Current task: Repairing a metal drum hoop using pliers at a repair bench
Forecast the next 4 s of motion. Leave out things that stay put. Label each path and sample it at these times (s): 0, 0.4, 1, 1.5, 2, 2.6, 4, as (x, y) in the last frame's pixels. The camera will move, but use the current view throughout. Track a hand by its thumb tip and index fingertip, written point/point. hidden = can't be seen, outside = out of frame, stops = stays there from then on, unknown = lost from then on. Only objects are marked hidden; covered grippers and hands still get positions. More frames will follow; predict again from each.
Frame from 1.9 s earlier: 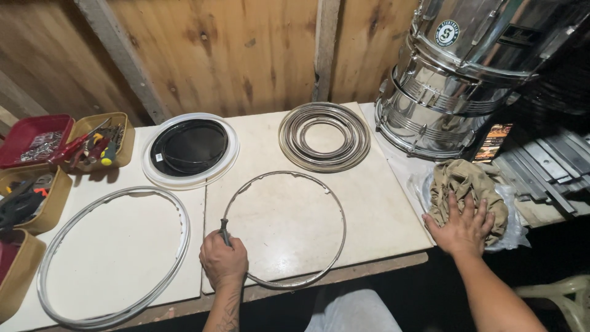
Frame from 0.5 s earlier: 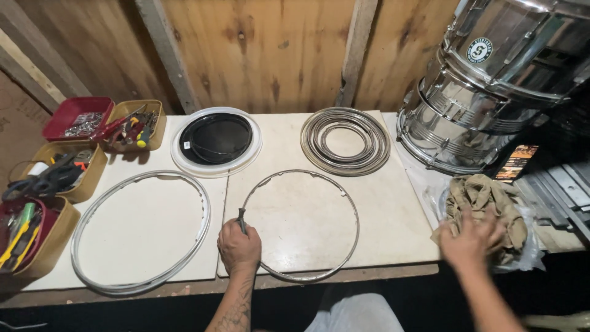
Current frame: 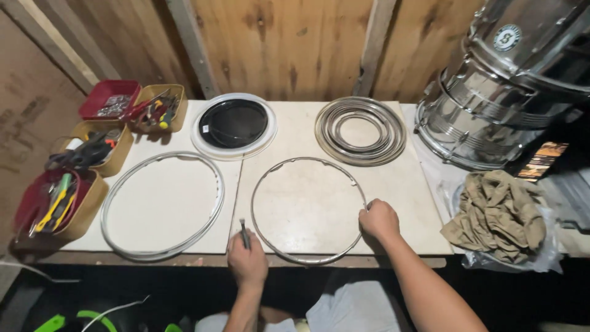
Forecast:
thin metal drum hoop with white remnants: (309, 210) (315, 204) (333, 161) (329, 160) (322, 160) (334, 155) (338, 153)
dark metal pliers: (245, 235) (282, 281) (299, 262) (297, 256) stops
left hand: (251, 233)/(252, 236) (289, 282)/(287, 290) (299, 279)/(309, 270) (300, 271)/(303, 273) (294, 270)/(297, 274) (291, 271)/(304, 261) (294, 273)/(286, 276)
right hand: (364, 210)/(369, 210) (379, 187)/(367, 194) (421, 167)/(404, 175) (427, 171)/(407, 179) (427, 179)/(406, 185) (436, 171)/(415, 178) (439, 167)/(420, 177)

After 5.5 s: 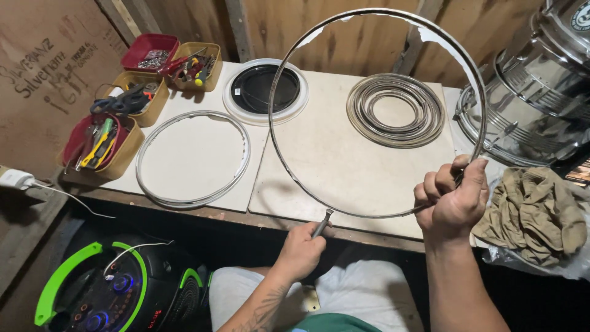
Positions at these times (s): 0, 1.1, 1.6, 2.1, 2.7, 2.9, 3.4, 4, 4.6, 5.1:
thin metal drum hoop with white remnants: (378, 113) (382, 114) (380, 109) (386, 110) (383, 110) (381, 110) (390, 109) (384, 109) stops
dark metal pliers: (322, 225) (325, 224) (324, 223) (329, 223) (331, 222) (328, 224) (331, 225) (334, 220) stops
left hand: (319, 241)/(331, 233) (322, 239)/(335, 235) (322, 235)/(323, 240) (327, 239)/(340, 232) (329, 236)/(339, 237) (327, 237)/(333, 240) (329, 240)/(343, 233) (332, 234)/(344, 236) stops
right hand: (484, 158)/(457, 165) (484, 162)/(457, 168) (487, 162)/(457, 170) (487, 163)/(457, 168) (486, 174)/(454, 180) (486, 170)/(455, 176) (488, 166)/(458, 174) (485, 177)/(451, 184) (483, 169)/(453, 177) (475, 174)/(447, 183)

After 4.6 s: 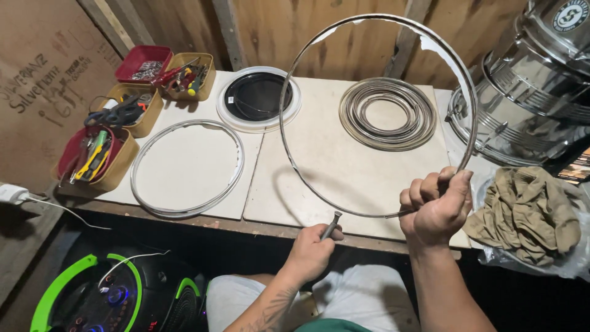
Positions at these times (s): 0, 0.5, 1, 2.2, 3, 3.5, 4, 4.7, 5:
dark metal pliers: (330, 227) (330, 225) (312, 224) (316, 221) (321, 225) (322, 223) (319, 224) (325, 224) (326, 224)
left hand: (328, 242)/(341, 238) (328, 239)/(339, 242) (312, 237)/(319, 235) (315, 233)/(322, 236) (318, 239)/(332, 232) (319, 236)/(333, 234) (317, 238)/(326, 237) (324, 238)/(336, 234) (324, 237)/(334, 237)
right hand: (471, 171)/(441, 180) (463, 176)/(436, 186) (482, 163)/(446, 173) (491, 171)/(456, 194) (492, 169)/(459, 194) (492, 175)/(457, 201) (483, 161)/(455, 186) (489, 177)/(454, 201) (490, 182)/(454, 204)

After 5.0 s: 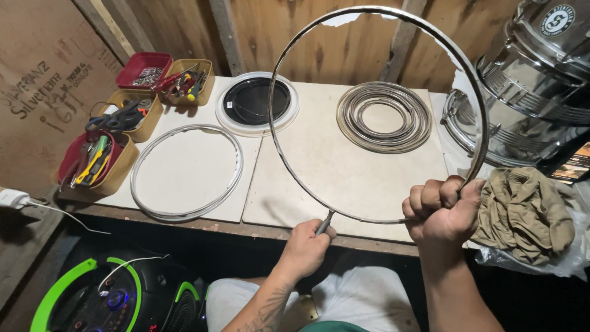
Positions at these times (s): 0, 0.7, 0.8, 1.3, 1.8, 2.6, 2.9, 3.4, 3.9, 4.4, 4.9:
thin metal drum hoop with white remnants: (379, 114) (377, 119) (379, 116) (376, 112) (377, 111) (373, 113) (374, 113) (381, 110) (379, 108) (360, 110) (361, 109)
right hand: (482, 181)/(448, 203) (477, 165)/(452, 189) (478, 164)/(450, 191) (479, 172)/(447, 198) (478, 177)/(445, 201) (474, 175)/(441, 198) (474, 180)/(439, 203) (473, 168)/(443, 192) (473, 170)/(442, 195) (462, 152)/(434, 165) (467, 147)/(437, 174)

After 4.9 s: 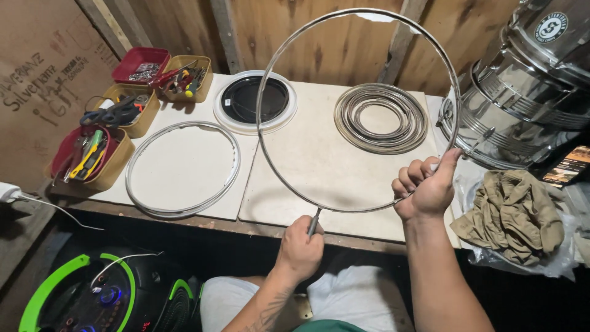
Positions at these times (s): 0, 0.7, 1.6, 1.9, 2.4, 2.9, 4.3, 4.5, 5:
thin metal drum hoop with white remnants: (359, 110) (351, 118) (353, 129) (353, 127) (367, 131) (364, 128) (374, 130) (371, 133) (384, 114)
dark metal pliers: (313, 223) (316, 223) (314, 225) (314, 226) (308, 229) (322, 226) (304, 221) (298, 208) (335, 225)
left hand: (314, 237)/(319, 237) (315, 238)/(325, 237) (314, 239)/(320, 237) (313, 240)/(319, 238) (306, 244)/(319, 225) (321, 239)/(331, 237) (305, 229)/(302, 237) (307, 212)/(310, 214) (340, 239)/(347, 234)
right hand: (462, 150)/(431, 176) (449, 152)/(421, 180) (442, 155)/(419, 180) (441, 154)/(418, 178) (454, 155)/(431, 180) (455, 155)/(430, 184) (465, 154)/(439, 182) (463, 157)/(438, 184) (476, 160)/(444, 187)

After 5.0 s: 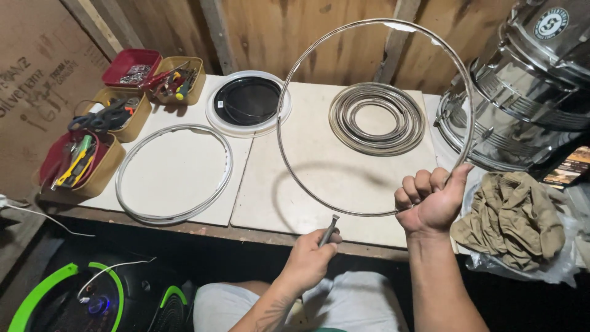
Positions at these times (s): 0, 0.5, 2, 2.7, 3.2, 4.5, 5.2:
thin metal drum hoop with white remnants: (376, 117) (376, 114) (344, 123) (345, 131) (360, 126) (370, 123) (365, 129)
dark metal pliers: (328, 231) (328, 225) (290, 229) (287, 227) (307, 226) (318, 229) (314, 228)
left hand: (333, 246)/(341, 240) (328, 241)/(338, 239) (291, 248)/(301, 239) (286, 242)/(297, 235) (303, 243)/(317, 234) (314, 245)/(327, 239) (312, 243)/(321, 240)
right hand: (472, 166)/(438, 193) (472, 173)/(437, 198) (436, 152)/(413, 181) (432, 158)/(415, 182) (448, 160)/(424, 187) (458, 168)/(431, 196) (449, 168)/(426, 190)

